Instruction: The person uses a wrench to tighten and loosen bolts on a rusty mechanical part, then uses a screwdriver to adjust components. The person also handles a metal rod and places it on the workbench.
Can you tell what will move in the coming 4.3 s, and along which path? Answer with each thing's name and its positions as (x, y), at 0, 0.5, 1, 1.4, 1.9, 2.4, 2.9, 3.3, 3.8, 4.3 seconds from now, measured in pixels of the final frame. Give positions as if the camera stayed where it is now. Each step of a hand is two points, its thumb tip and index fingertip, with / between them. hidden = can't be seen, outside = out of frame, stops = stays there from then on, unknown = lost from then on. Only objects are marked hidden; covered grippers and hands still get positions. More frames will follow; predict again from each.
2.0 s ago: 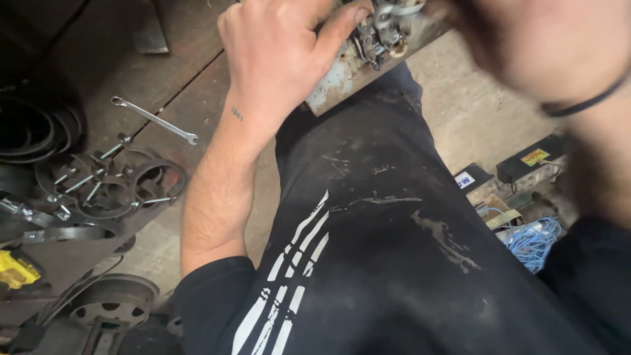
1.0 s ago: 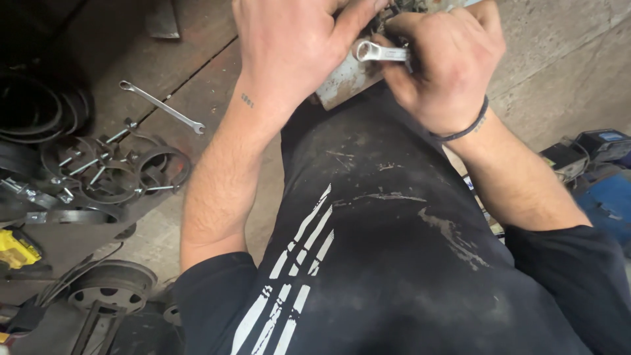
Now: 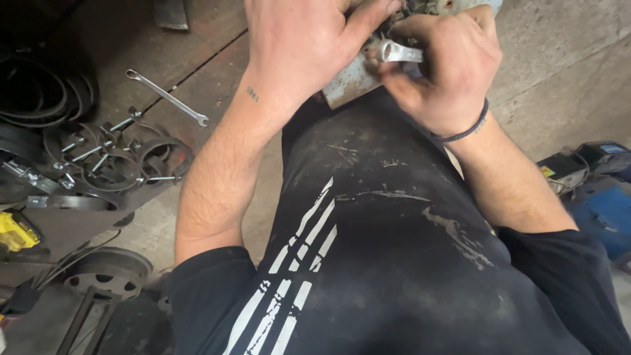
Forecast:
silver combination wrench: (408, 54) (408, 44) (401, 41) (412, 34) (412, 37) (387, 48) (394, 43) (397, 39) (401, 46) (396, 47)
left hand: (384, 3)/(376, 3) (390, 10)/outside (398, 11)/(345, 29) (398, 7)/(346, 23) (399, 8)/(343, 31) (396, 11)/(340, 33) stops
right hand: (399, 58)/(404, 41) (400, 57)/(412, 40) (385, 61)/(416, 42) (397, 60)/(409, 41) (404, 61)/(405, 54) (389, 75)/(387, 66) (391, 65)/(401, 49) (379, 59)/(410, 47) (391, 69)/(399, 49) (386, 63)/(403, 46)

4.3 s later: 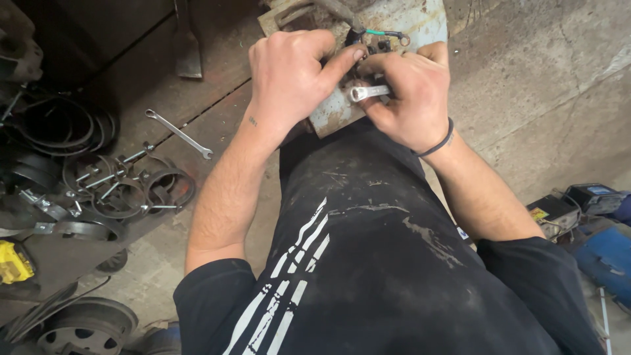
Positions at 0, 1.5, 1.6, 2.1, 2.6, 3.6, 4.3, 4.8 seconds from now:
silver combination wrench: (376, 92) (417, 61) (422, 61) (448, 8) outside stops
gray cable with colored wire ends: (340, 12) (340, 12) (340, 12) (340, 12) (340, 12) (263, 55) (257, 64) (263, 67)
left hand: (360, 49)/(318, 67) outside outside (557, 12)/outside (325, 120)/(313, 106) (291, 92)/(286, 90) (281, 113)/(276, 108) (278, 106)/(279, 106)
right hand: (358, 89)/(369, 75) (485, 65)/(490, 48) (492, 64)/(496, 49) (470, 56)/(466, 42) (426, 73)/(423, 56) (295, 92)/(309, 79) (288, 100)/(302, 88) (293, 114)/(306, 93)

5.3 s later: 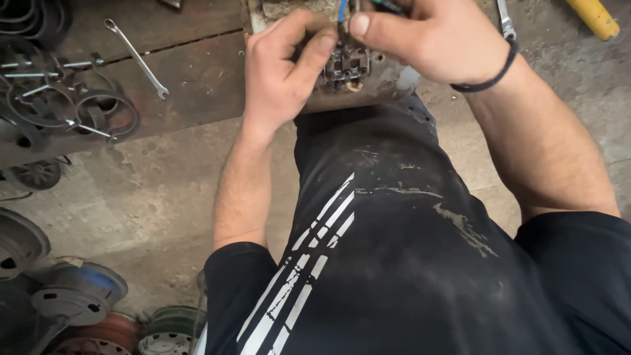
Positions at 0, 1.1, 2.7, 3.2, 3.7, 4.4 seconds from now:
gray cable with colored wire ends: (355, 6) hidden outside hidden hidden hidden
left hand: (332, 34)/(325, 31) outside outside unknown
right hand: (354, 30)/(359, 32) (507, 45)/(511, 32) unknown

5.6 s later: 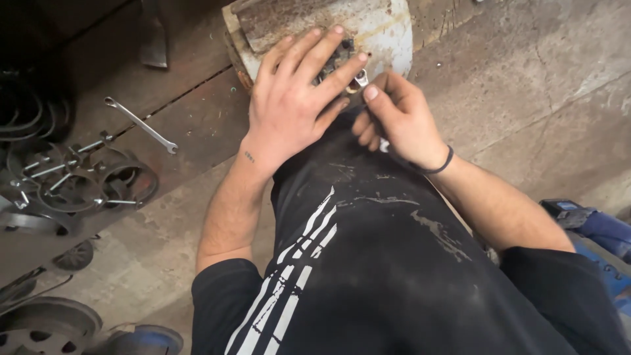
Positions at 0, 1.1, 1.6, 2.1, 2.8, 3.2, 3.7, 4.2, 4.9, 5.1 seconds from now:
silver combination wrench: (372, 106) (387, 74) (362, 125) (359, 115) (385, 102) (346, 129) (357, 100) (362, 118) (377, 108) (363, 113)
left hand: (345, 100)/(359, 53) (344, 99)/(354, 50) (347, 107)/(364, 56) (344, 100)/(367, 56) (341, 110)/(364, 58) (336, 102)/(363, 47) (327, 100)/(348, 60) (318, 93)/(342, 65) (332, 100)/(351, 65) (328, 102)/(351, 62)
right hand: (369, 88)/(367, 100) (391, 93)/(401, 79) (365, 110)/(355, 119) (364, 100)/(353, 121) (386, 105)/(386, 115) (347, 118)/(337, 130) (362, 102)/(365, 118) (363, 129)/(365, 123) (375, 118)/(379, 115) (367, 124)/(366, 125)

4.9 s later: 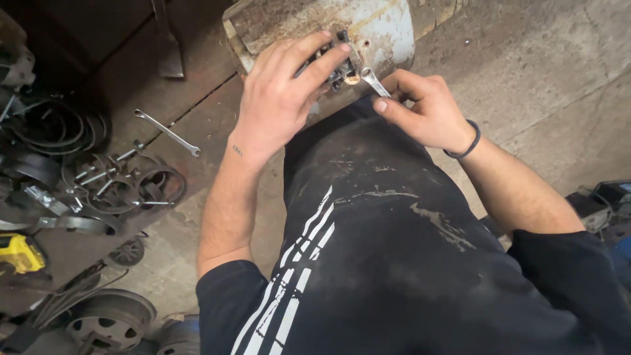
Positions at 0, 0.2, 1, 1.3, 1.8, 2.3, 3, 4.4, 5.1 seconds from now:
silver combination wrench: (384, 93) (367, 101) (342, 120) (368, 88) (334, 91) (341, 99) (327, 103) (349, 117) (346, 120)
left hand: (327, 89)/(340, 48) (323, 91)/(339, 46) (311, 79)/(319, 60) (312, 80)/(320, 63) (292, 82)/(301, 62) (293, 81)/(302, 68) (288, 83)/(300, 72) (300, 93)/(309, 86) (297, 96)/(305, 91)
right hand: (377, 104)/(383, 100) (368, 111)/(370, 113) (343, 114)/(337, 129) (384, 91)/(396, 79) (336, 96)/(342, 77) (352, 82)/(344, 75) (328, 101)/(347, 84) (345, 103)/(344, 88) (350, 103)/(341, 90)

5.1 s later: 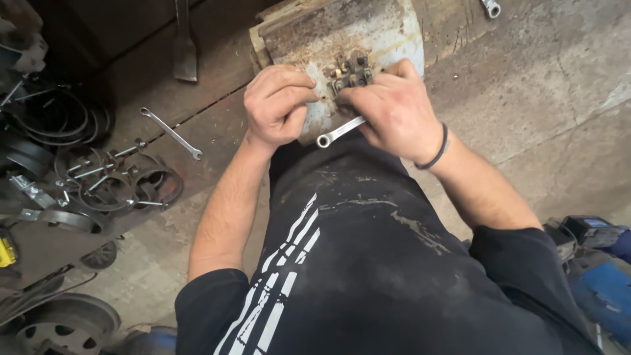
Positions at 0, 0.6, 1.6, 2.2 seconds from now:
silver combination wrench: (347, 127) (343, 118) (340, 130) (317, 101)
left hand: (302, 100)/(310, 95) (298, 100)/(308, 95) (323, 36)/(340, 20) outside
right hand: (352, 111)/(345, 98) (342, 107)/(347, 96) (357, 125)/(345, 107) (320, 81)/(333, 77)

